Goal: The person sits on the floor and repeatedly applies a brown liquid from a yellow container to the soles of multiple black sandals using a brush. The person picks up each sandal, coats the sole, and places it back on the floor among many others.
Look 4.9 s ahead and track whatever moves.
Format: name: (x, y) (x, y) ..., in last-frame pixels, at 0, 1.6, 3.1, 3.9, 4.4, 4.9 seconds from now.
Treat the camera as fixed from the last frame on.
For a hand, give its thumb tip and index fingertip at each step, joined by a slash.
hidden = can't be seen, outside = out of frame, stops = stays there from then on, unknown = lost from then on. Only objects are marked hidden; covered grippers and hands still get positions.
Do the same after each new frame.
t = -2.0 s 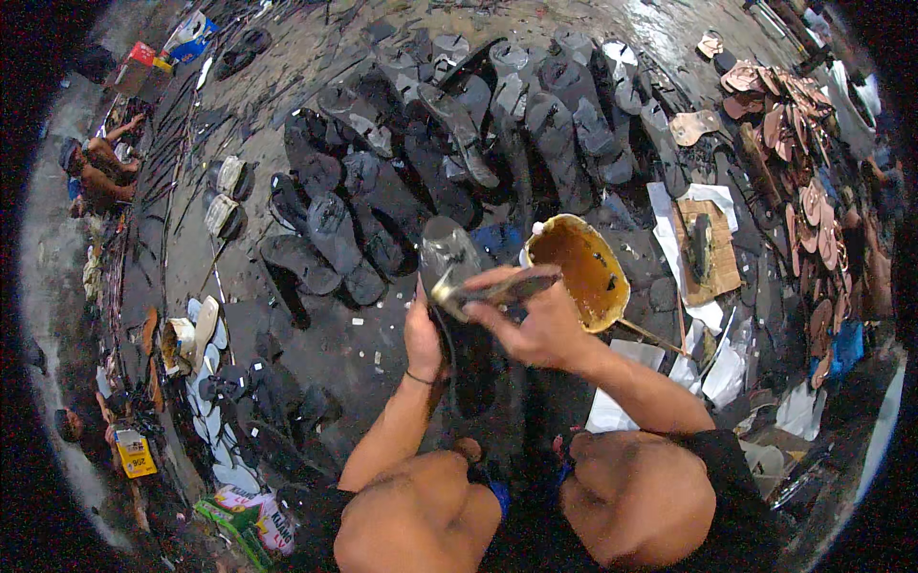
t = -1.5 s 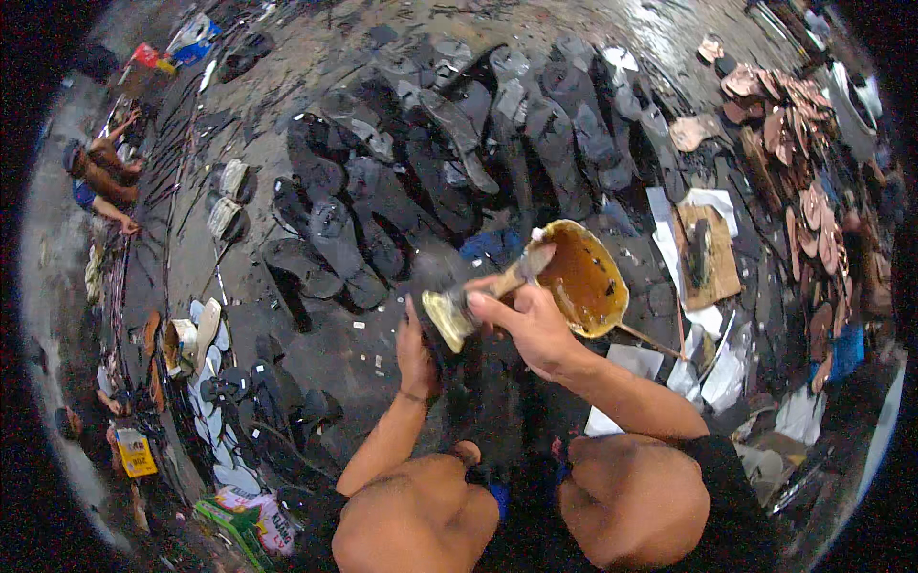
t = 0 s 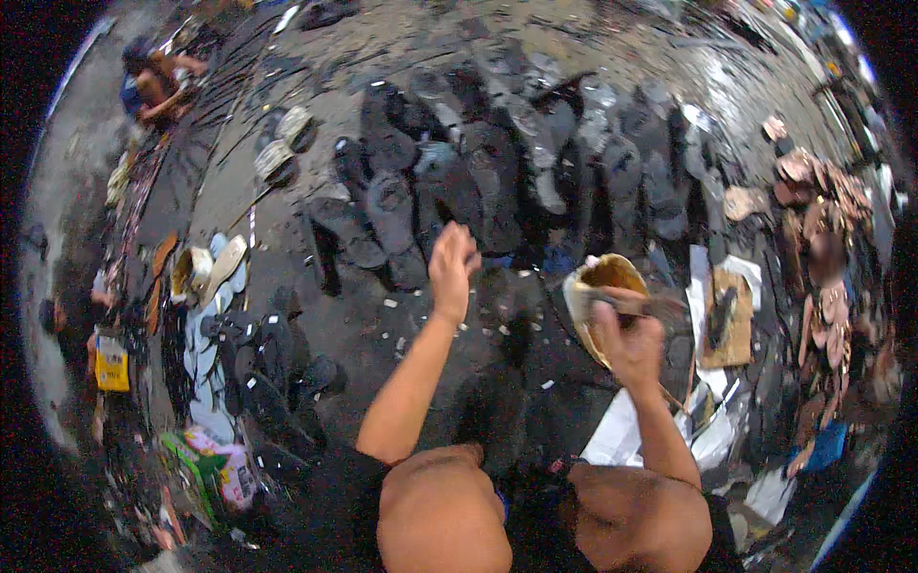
wooden-handled glue brush: (628, 302) (590, 261) (557, 318) (570, 260) (536, 291) (679, 174)
black sandal: (446, 193) (495, 183) stops
black sandal: hidden (524, 312) (520, 253) (486, 243) (461, 234) (652, 197)
left hand: (448, 240)/(459, 234) (483, 283)/(511, 280) (504, 289)/(502, 268) (446, 240)/(502, 250) (429, 243)/(474, 245) (271, 355)/(248, 345)
right hand: (600, 307)/(606, 293) (557, 276)/(564, 260) (528, 333)/(530, 313) (528, 284)/(531, 271) (521, 307)/(520, 299) (655, 161)/(650, 171)

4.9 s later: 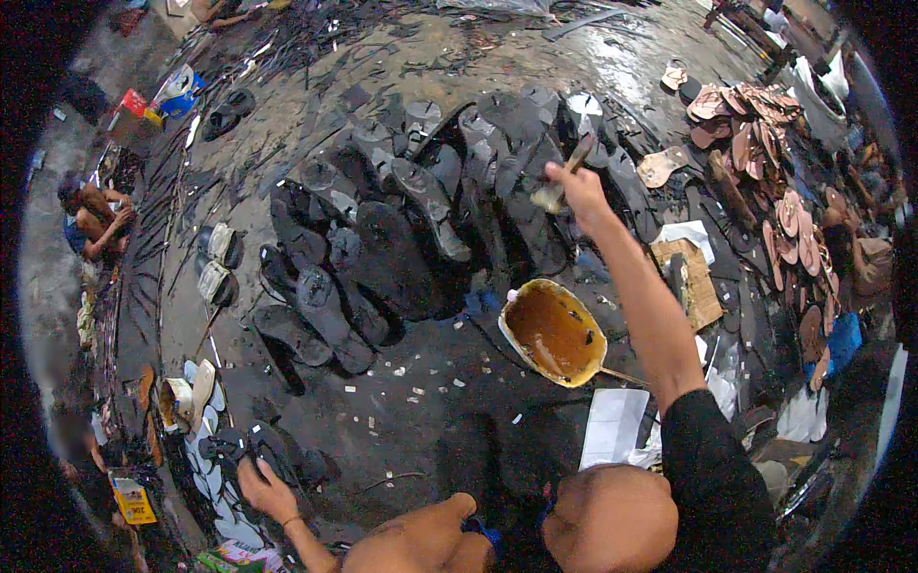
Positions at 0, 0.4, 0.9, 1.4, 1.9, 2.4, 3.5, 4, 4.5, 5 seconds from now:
wooden-handled glue brush: (565, 172) (585, 220) (618, 345) (523, 337) (479, 314) (516, 307) (422, 409) (553, 318) (607, 346) (545, 373)
black sandal: (531, 215) (509, 215) stops
black sandal: (273, 456) (283, 473) (446, 417) (460, 384) (424, 362) (434, 425) (394, 336) (245, 294) stops
black sandal: hidden hidden hidden hidden hidden hidden hidden (274, 471) (365, 417) (419, 413)
left hand: (266, 468)/(244, 465) (293, 503)/(288, 500) (415, 463)/(398, 452) (453, 372)/(455, 352) (406, 368)/(432, 349) (391, 418)/(437, 402) (352, 348)/(392, 341) (251, 379)/(244, 373) (363, 452)/(364, 433) (446, 397)/(400, 377)
right hand: (536, 171)/(537, 182) (569, 221)/(572, 223) (591, 364)/(603, 356) (504, 354)/(507, 333) (452, 352)/(453, 336) (485, 328)/(480, 322) (416, 410)/(417, 390) (540, 331)/(542, 316) (590, 359)/(606, 349) (537, 394)/(541, 380)

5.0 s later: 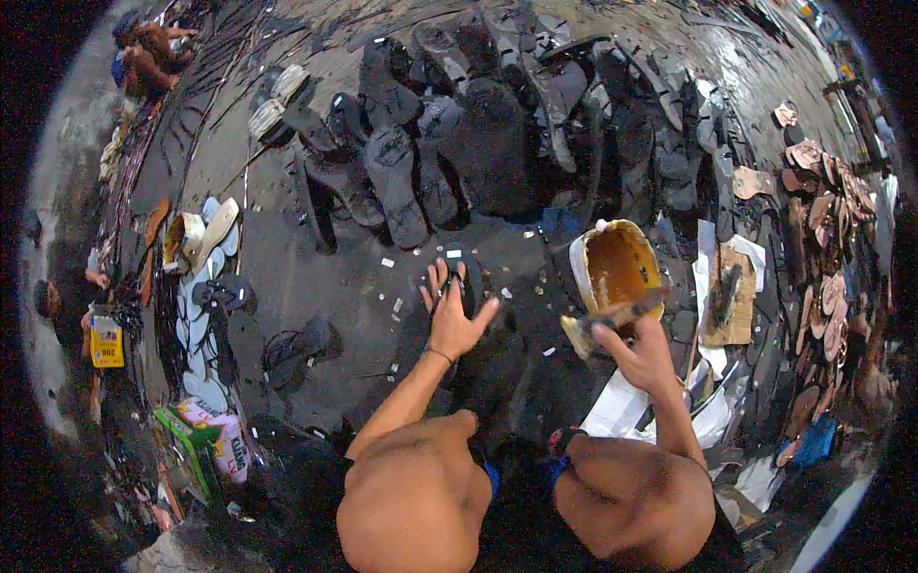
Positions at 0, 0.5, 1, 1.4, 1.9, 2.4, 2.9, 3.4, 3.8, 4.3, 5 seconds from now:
wooden-handled glue brush: (614, 317) (540, 249) (528, 263) (550, 248) (550, 247) (597, 221) (551, 280) (637, 170) (684, 150) (666, 323) (617, 264)
black sandal: (459, 308) (470, 269) (464, 245) (480, 238) (482, 208) (458, 198) (478, 187) (583, 90) (604, 64) stops
black sandal: (301, 352) (301, 352) (301, 352) (301, 352) (301, 352) (301, 352) (301, 352) (301, 352) (292, 359) (450, 323) (508, 247)
left hand: (494, 303)/(454, 264) (453, 259)/(485, 254) (441, 255)/(473, 249) (433, 241)/(489, 247) (435, 192)/(488, 202) (423, 184)/(464, 182) (434, 196)/(469, 191) (413, 261)/(402, 218) (305, 345)/(299, 319) (436, 385)/(438, 339) (521, 259)/(518, 220)
right hand: (599, 333)/(605, 322) (517, 263)/(520, 244) (518, 258)/(510, 248) (529, 264)/(529, 257) (523, 261)/(527, 247) (552, 228)/(552, 222) (526, 293)/(514, 275) (616, 164)/(609, 173) (661, 145)/(651, 154) (653, 323)/(665, 317) (599, 269)/(600, 254)

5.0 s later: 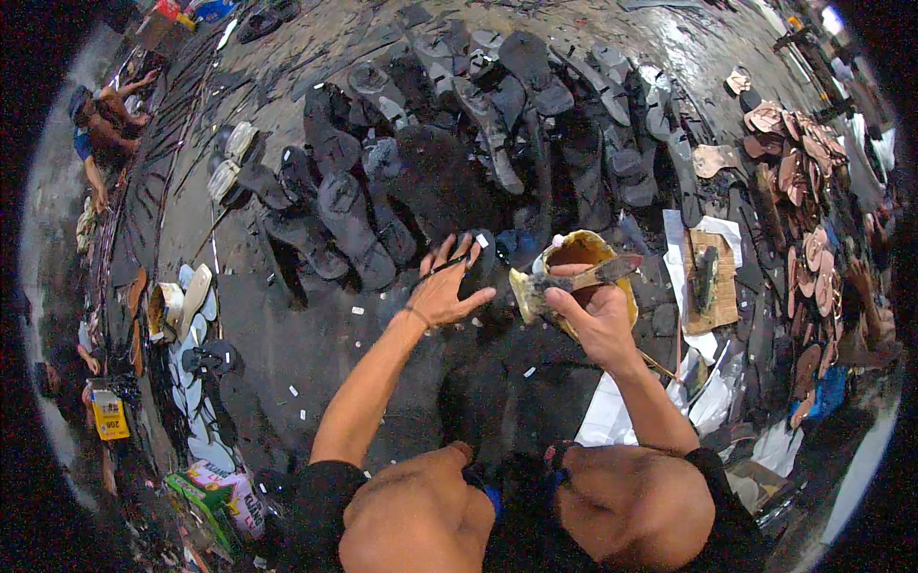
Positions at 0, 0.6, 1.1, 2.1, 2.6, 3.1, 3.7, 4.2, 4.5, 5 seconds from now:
wooden-handled glue brush: (574, 281) (552, 237) (576, 249) (504, 281) (635, 200) (663, 246) (646, 320) (547, 279) (496, 297) (494, 310)
black sandal: (466, 279) (470, 284) (455, 347) (464, 238) (631, 107) hidden hidden (594, 167) stops
black sandal: hidden hidden hidden hidden hidden (305, 497) (405, 376) (446, 327) (446, 295) (454, 304)
left hand: (483, 287)/(475, 248) (434, 290)/(455, 277) (393, 343)/(425, 332) (387, 246)/(452, 256) (446, 264)/(447, 253) (351, 419)/(345, 413) (389, 411)/(380, 383) (427, 303)/(434, 287) (418, 290)/(439, 283) (416, 297)/(446, 292)
right hand: (555, 290)/(556, 273) (500, 281)/(506, 260) (544, 262)/(539, 248) (482, 303)/(483, 288) (633, 184)/(628, 197) (653, 240)/(654, 226) (632, 328)/(646, 314) (526, 302)/(533, 275) (482, 302)/(481, 284) (492, 307)/(488, 294)

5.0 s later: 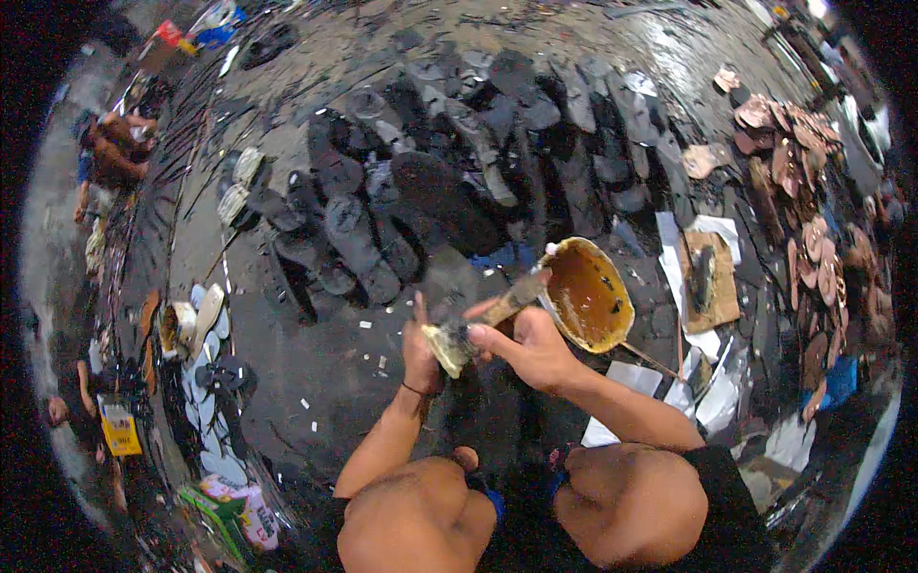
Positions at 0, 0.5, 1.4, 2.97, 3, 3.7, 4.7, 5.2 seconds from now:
wooden-handled glue brush: (488, 318) (508, 277) (571, 275) hidden hidden (599, 266) (634, 262) (453, 304)
black sandal: (452, 315) (393, 273) (361, 253) (318, 180) stops
black sandal: hidden (215, 377) (215, 377) (216, 377) (217, 374) (249, 485) (440, 396) (435, 363)
black sandal: hidden hidden hidden (248, 370) (251, 367) (362, 377) stops
left hand: (416, 310)/(445, 304) (380, 280)/(431, 279) (350, 247)/(380, 235) (221, 374)/(215, 366) (221, 370)/(217, 364) (235, 500)/(235, 498) (427, 336)/(437, 313) (401, 307)/(423, 288)
right hand: (485, 315)/(481, 304) (487, 291)/(496, 277) (553, 288)/(551, 282) (773, 251)/(789, 240) (787, 264)/(799, 254) (588, 268)/(603, 256) (600, 305)/(593, 252) (441, 320)/(443, 294)

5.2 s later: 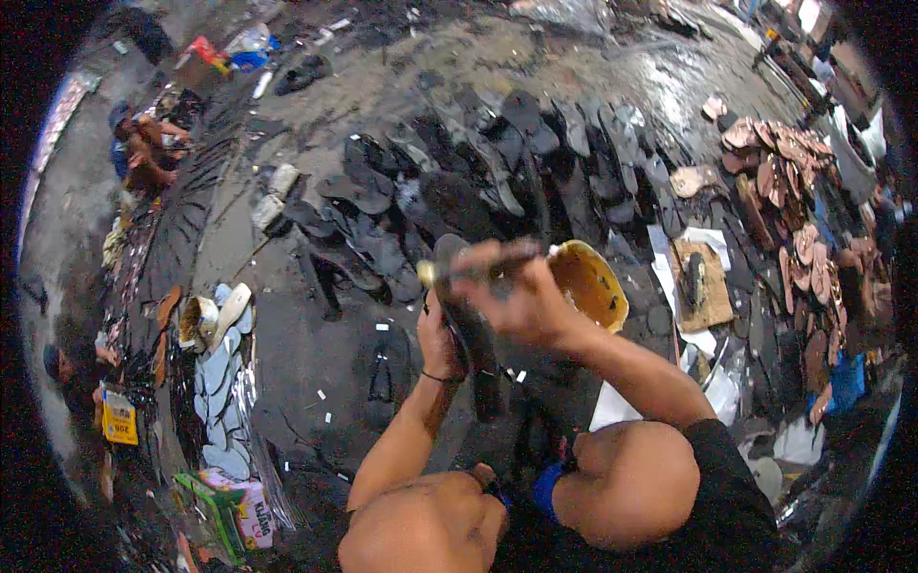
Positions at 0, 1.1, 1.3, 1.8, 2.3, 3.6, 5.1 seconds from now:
wooden-handled glue brush: (480, 264) (503, 239) (493, 222) (517, 252) (630, 279) (460, 302) (481, 257)
black sandal: (465, 308) (401, 223) (414, 222) (403, 229) (395, 222) (395, 222) hidden
black sandal: (382, 370) (382, 370) (382, 370) (382, 370) (382, 370) (433, 309) (398, 262)
left hand: (432, 286)/(452, 274) (401, 262)/(444, 271) (408, 259)/(453, 259) (396, 246)/(431, 246) (407, 395)/(386, 380) (404, 312)/(436, 304) (364, 264)/(411, 260)
right hand: (471, 277)/(473, 256) (465, 272)/(473, 259) (453, 267)/(461, 253) (485, 270)/(491, 259) (617, 305)/(631, 295) (455, 296)/(454, 292) (447, 290)/(450, 280)

